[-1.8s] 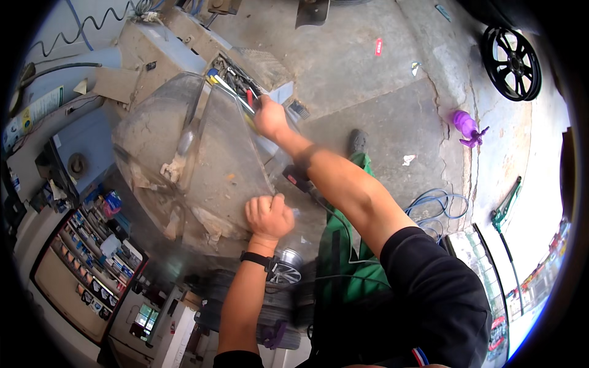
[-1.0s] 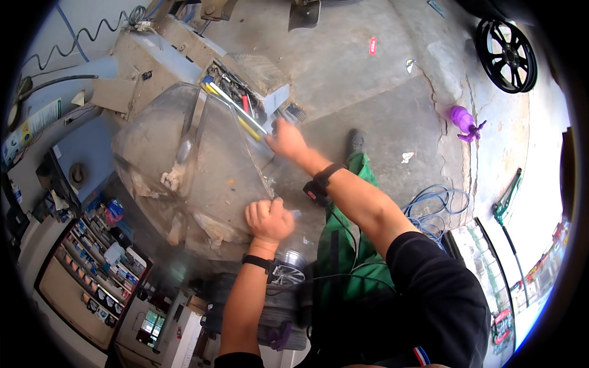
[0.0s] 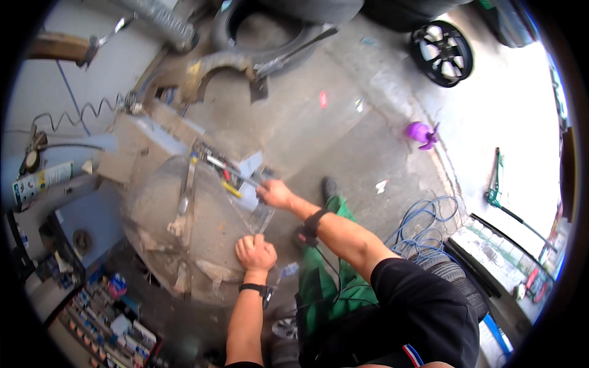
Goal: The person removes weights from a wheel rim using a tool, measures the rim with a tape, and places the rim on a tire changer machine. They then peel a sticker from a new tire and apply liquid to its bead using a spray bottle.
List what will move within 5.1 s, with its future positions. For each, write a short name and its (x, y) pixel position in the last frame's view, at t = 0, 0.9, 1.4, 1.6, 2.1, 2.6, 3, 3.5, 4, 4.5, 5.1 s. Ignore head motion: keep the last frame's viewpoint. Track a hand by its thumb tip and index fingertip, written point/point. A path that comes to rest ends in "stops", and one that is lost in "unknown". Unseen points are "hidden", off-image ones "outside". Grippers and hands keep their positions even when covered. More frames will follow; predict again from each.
silver metal rod tool: (236, 173) (378, 346) outside outside outside outside (277, 360) (271, 343) (283, 330) (285, 331) (289, 338)
left hand: (264, 242)/(261, 239) (356, 327)/(365, 318) outside outside outside outside outside/(280, 367) (271, 353)/(268, 351) (286, 342)/(286, 340) (288, 343)/(287, 340) (292, 346)/(292, 345)
right hand: (257, 188)/(262, 193) (393, 360)/(391, 355) outside outside outside (295, 364)/(295, 364) (285, 356)/(285, 357) (280, 340)/(280, 341) (283, 327)/(285, 326) (283, 327)/(285, 327) (288, 337)/(287, 337)

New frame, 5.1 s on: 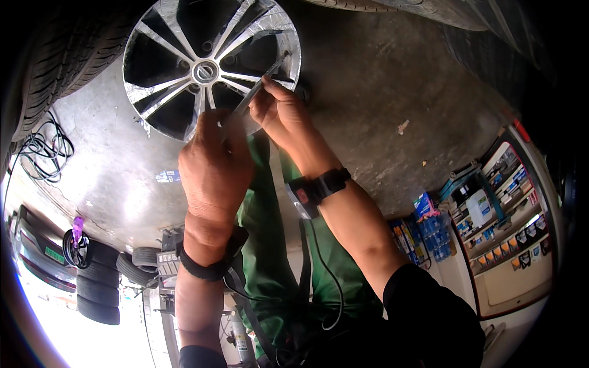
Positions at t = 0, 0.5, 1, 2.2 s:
silver metal rod tool: (248, 98) (258, 92) (255, 91) (250, 111)
left hand: (229, 121)/(229, 120) (242, 130)/(245, 125) (226, 115)/(220, 120) (245, 132)/(235, 141)
right hand: (268, 76)/(264, 85) (249, 96)/(248, 109) (232, 91)/(231, 107) (255, 105)/(265, 106)

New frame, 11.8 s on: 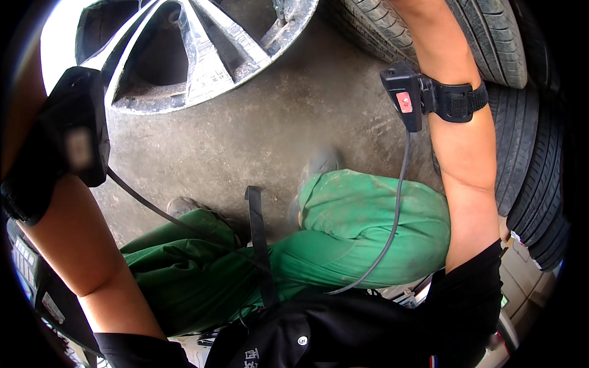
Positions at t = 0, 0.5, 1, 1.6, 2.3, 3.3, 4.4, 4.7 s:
silver metal rod tool: hidden hidden outside outside (333, 44) (337, 62) (328, 38) (326, 45)
right hand: outside outside outside outside (357, 69)/(360, 88) (351, 76)/(352, 94) (340, 63)/(343, 88) (335, 70)/(337, 92)

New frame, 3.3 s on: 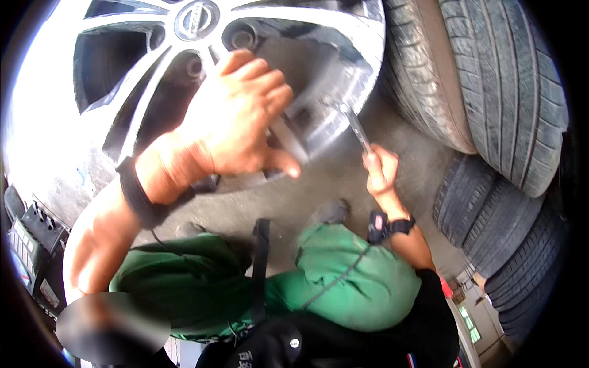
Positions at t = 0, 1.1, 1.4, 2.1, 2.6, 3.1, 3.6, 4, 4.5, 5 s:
silver metal rod tool: (360, 134) (360, 114) (358, 119) (360, 128) (372, 109) stops
left hand: (293, 171)/(273, 100) (300, 158)/(272, 90) (296, 159)/(268, 90) (307, 134)/(292, 75) outside/(89, 349) unknown
right hand: (370, 152)/(367, 162) (359, 149)/(357, 167) (353, 153)/(351, 169) (332, 139)/(341, 144) (375, 129)/(387, 122) unknown

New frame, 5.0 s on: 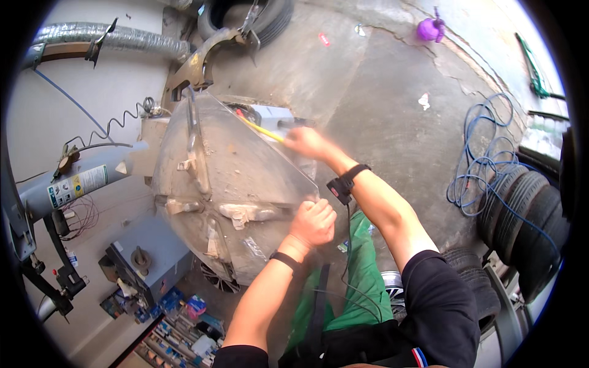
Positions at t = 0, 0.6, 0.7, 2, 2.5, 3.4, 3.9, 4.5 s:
silver metal rod tool: (366, 306) (366, 306) (366, 306) (401, 260) (402, 260) (396, 260) stops
yellow plastic pry lever: (264, 131) (424, 329) (412, 332) (414, 272) stops
left hand: (331, 219)/(330, 219) (351, 221)/(350, 212) (358, 241)/(357, 230) (401, 264)/(395, 264) (403, 266)/(398, 266) (402, 268)/(396, 269) stops
right hand: (285, 143)/(290, 142) (384, 309)/(382, 306) (375, 316)/(373, 313) (406, 281)/(405, 283) (406, 281)/(404, 283) (403, 277)/(399, 280) stops

